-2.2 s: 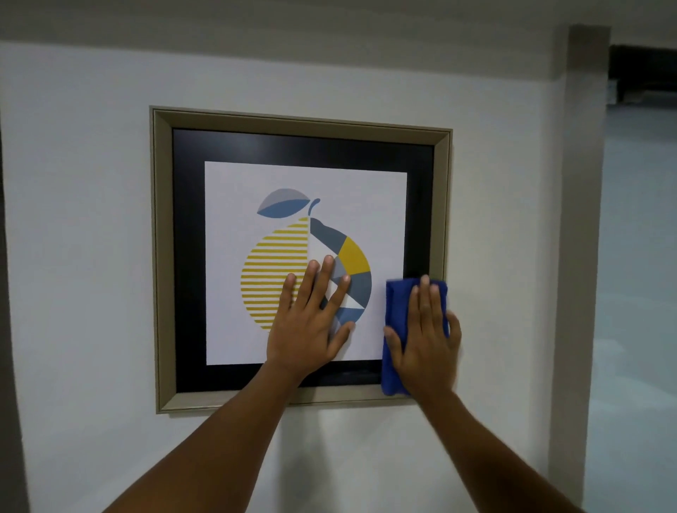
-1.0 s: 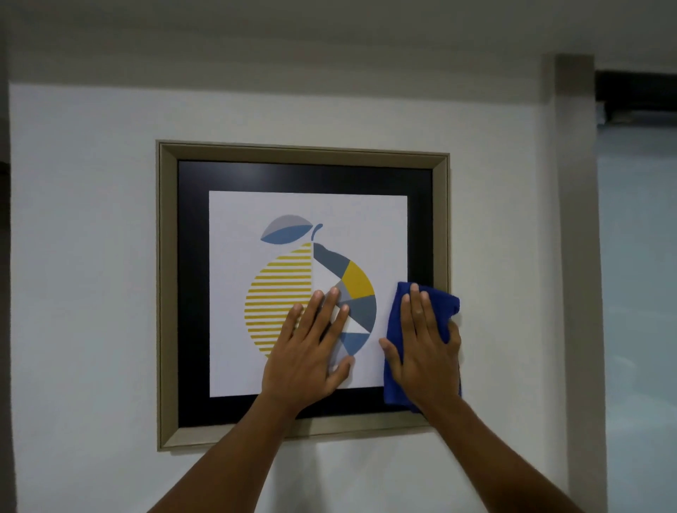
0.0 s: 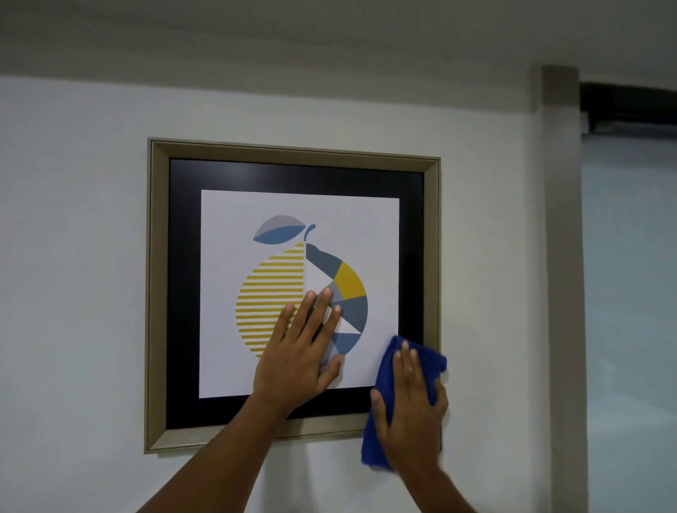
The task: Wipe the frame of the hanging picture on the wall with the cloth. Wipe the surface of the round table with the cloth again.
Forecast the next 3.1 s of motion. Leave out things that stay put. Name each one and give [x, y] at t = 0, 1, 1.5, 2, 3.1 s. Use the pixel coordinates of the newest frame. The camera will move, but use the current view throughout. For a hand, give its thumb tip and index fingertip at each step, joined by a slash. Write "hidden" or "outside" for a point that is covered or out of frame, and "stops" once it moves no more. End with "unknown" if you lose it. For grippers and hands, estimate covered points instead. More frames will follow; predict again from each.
blue cloth: [400, 402] [423, 386] [432, 225] [436, 394] outside
left hand: [339, 349]/[332, 301] [334, 346]/[331, 301] [334, 346]/[333, 302] [339, 352]/[333, 303] outside
right hand: [376, 387]/[398, 357] [399, 376]/[408, 339] [411, 218]/[411, 184] [417, 405]/[421, 356] outside

